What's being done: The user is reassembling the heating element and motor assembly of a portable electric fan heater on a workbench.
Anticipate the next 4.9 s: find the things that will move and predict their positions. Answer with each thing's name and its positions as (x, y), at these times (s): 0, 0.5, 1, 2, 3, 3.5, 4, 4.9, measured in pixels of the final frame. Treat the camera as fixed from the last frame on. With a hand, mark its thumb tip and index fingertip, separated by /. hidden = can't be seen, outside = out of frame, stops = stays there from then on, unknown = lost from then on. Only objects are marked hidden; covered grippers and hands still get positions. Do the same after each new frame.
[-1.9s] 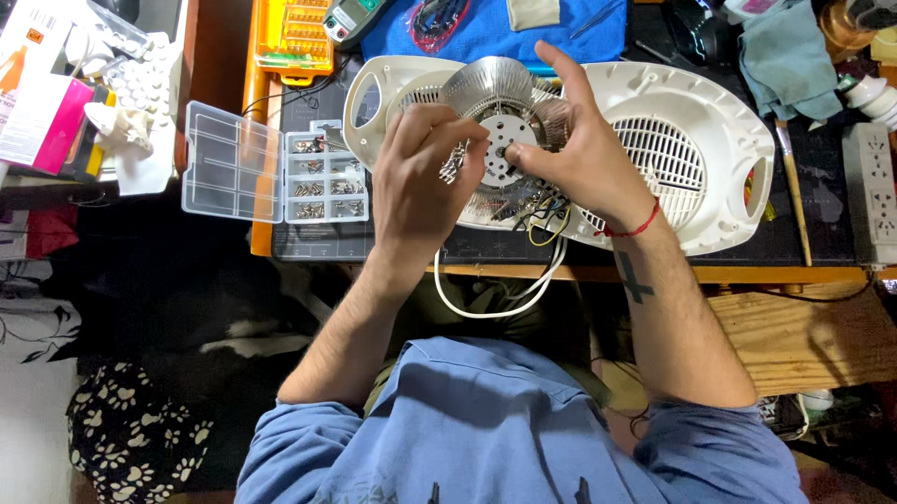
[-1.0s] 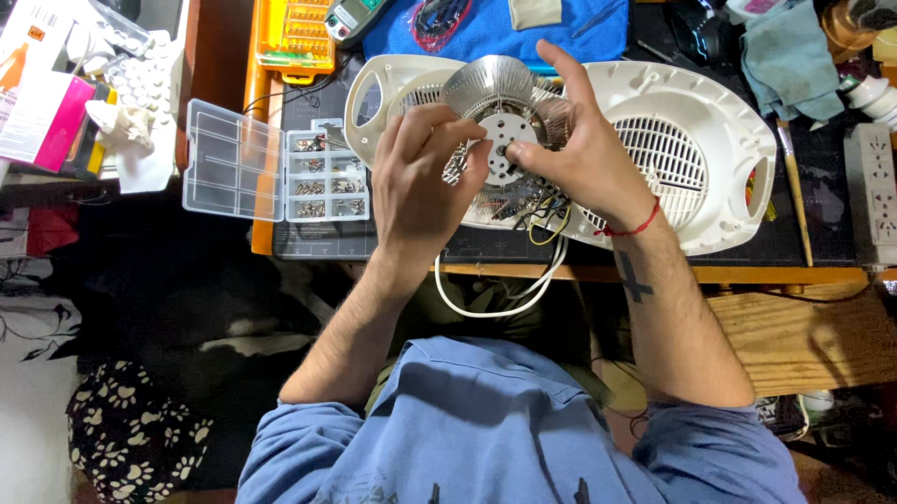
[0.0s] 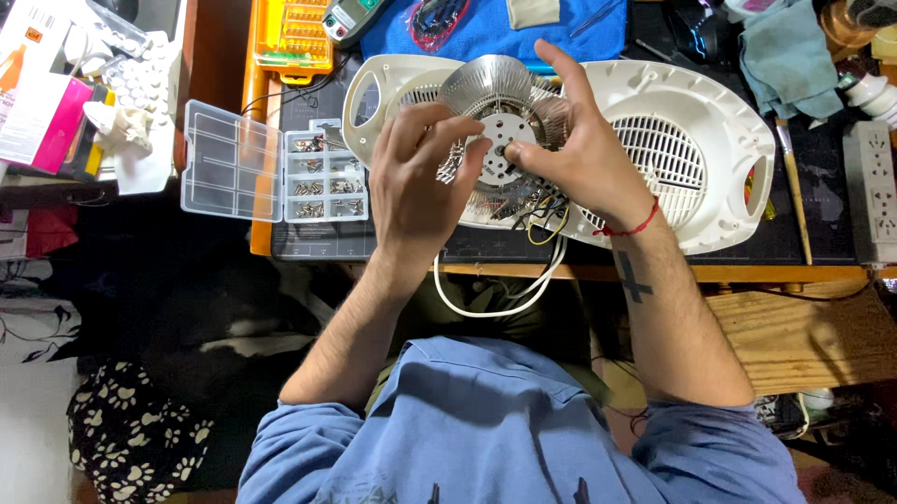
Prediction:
round metal heating element and fan motor assembly: (503, 136) (503, 136) (524, 126) (522, 128) (517, 127) stops
left hand: (485, 139)/(477, 128) (482, 136)/(475, 130) (479, 168)/(419, 78) (510, 160)/(456, 109) (509, 162)/(448, 112) (501, 156)/(451, 111) (504, 153)/(483, 116) (503, 158)/(483, 116)
right hand: (510, 149)/(534, 43) (511, 148)/(535, 42) (541, 139)/(561, 37) (540, 144)/(566, 54) (515, 165)/(552, 107) (513, 168)/(546, 110) (517, 133)/(512, 126) (511, 133)/(514, 133)

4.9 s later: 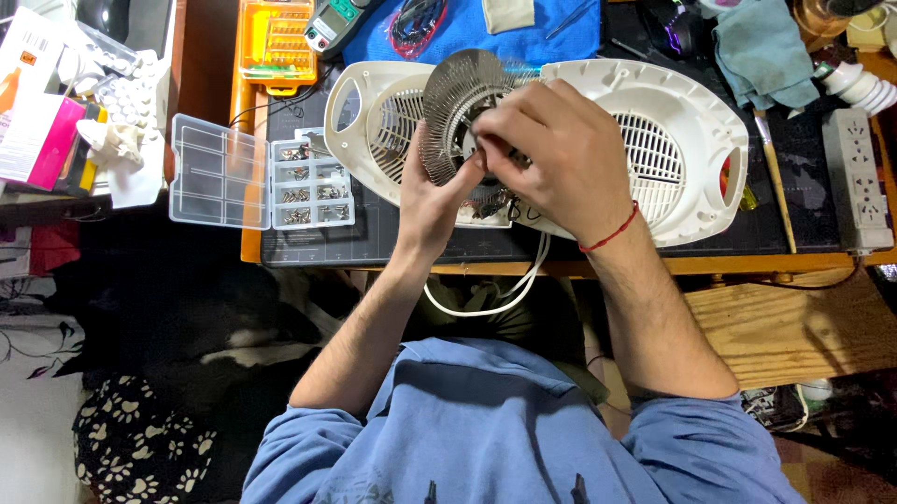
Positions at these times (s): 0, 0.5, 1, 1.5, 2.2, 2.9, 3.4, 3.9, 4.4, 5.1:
right hand: (482, 130)/(483, 129) (476, 135)/(479, 128) (486, 133)/(484, 129) (492, 133)/(486, 128) (485, 142)/(481, 137) (483, 134)/(499, 133) (479, 133)/(499, 135) (482, 130)/(499, 134) (475, 128)/(506, 144) (486, 138)/(494, 137)

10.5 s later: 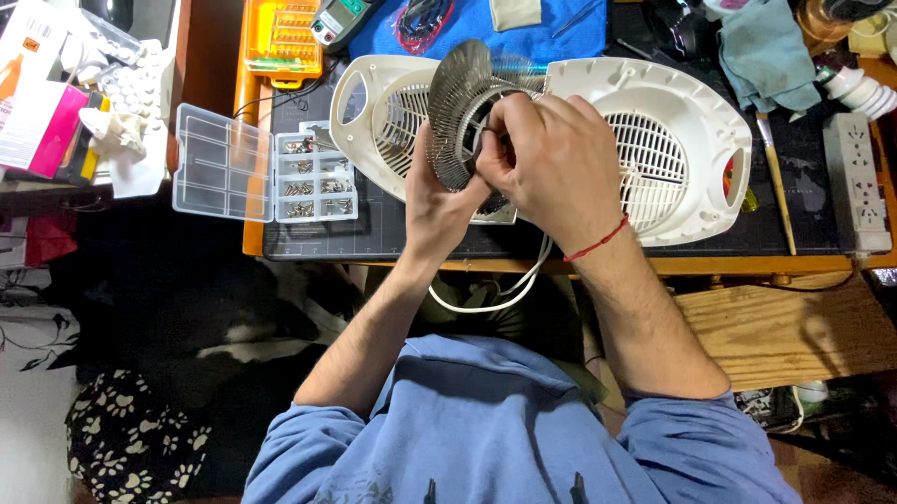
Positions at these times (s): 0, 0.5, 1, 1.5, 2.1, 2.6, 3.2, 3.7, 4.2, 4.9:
round metal heating element and fan motor assembly: (489, 123) (488, 124) (486, 123) (481, 122) stops
left hand: (490, 160)/(464, 127) (491, 164)/(467, 130) (492, 166)/(462, 122) (490, 166)/(455, 115) (481, 162)/(451, 127) (475, 167)/(449, 122) (465, 153)/(430, 108) (459, 161)/(411, 118) (468, 150)/(434, 104) (462, 158)/(417, 112)
right hand: (492, 130)/(506, 131) (494, 137)/(502, 131) (497, 138)/(505, 133) (494, 138)/(502, 136) (477, 131)/(482, 130) (484, 138)/(485, 135) (465, 165)/(494, 80) (465, 164)/(498, 92) (465, 165)/(503, 94) (470, 164)/(508, 97)

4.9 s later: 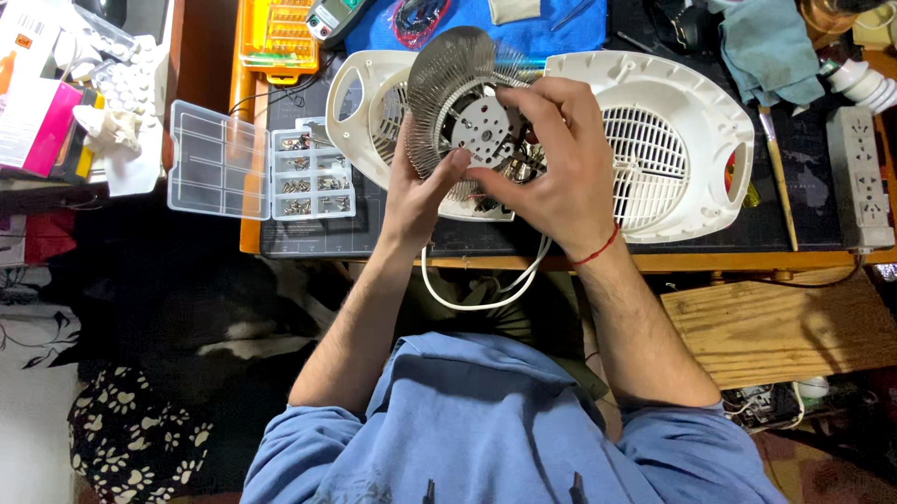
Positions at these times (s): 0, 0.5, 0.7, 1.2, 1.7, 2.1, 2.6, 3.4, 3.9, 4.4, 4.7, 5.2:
left hand: (459, 155)/(413, 109) (448, 154)/(413, 112) (446, 155)/(415, 110) (427, 147)/(430, 102) (454, 170)/(426, 111) (473, 165)/(432, 107) (473, 150)/(453, 114) (482, 152)/(453, 104) (467, 147)/(446, 109) (464, 142)/(447, 115) (473, 156)/(449, 120) (471, 157)/(451, 113)
right hand: (466, 162)/(505, 93) (461, 163)/(511, 96) (464, 165)/(516, 93) (478, 160)/(529, 91) (479, 165)/(527, 96) (474, 157)/(525, 96) (483, 144)/(514, 101) (494, 138)/(506, 140) (472, 162)/(497, 93) (477, 139)/(489, 121) (483, 135)/(491, 135) (480, 128)/(496, 131)

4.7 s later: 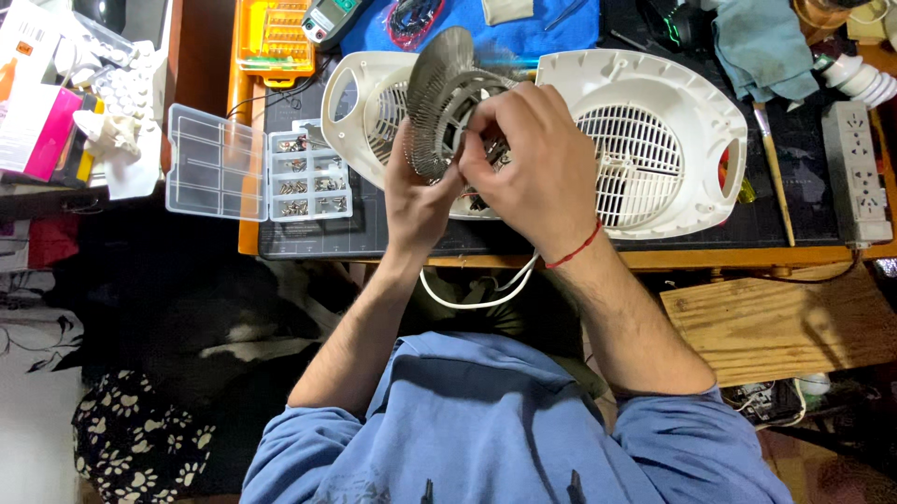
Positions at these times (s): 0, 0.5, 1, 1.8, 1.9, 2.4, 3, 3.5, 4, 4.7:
round metal heating element and fan motor assembly: (464, 112) (466, 110) (457, 109) (481, 119) (485, 117) (545, 93) (635, 104) (629, 115) (613, 117) (611, 123)
left hand: (467, 154)/(443, 119) (465, 155)/(444, 112) (456, 141)/(438, 114) (410, 147)/(430, 107) (391, 142)/(428, 109) (437, 142)/(484, 85) (540, 138)/(579, 80) (540, 151)/(568, 87) (470, 122)/(507, 83) (502, 153)/(546, 111)
right hand: (475, 132)/(483, 132) (472, 126)/(488, 128) (463, 145)/(472, 101) (490, 167)/(509, 89) (490, 164)/(514, 90) (558, 142)/(582, 67) (650, 144)/(670, 81) (626, 158)/(666, 94) (619, 168)/(664, 101) (609, 168)/(650, 103)

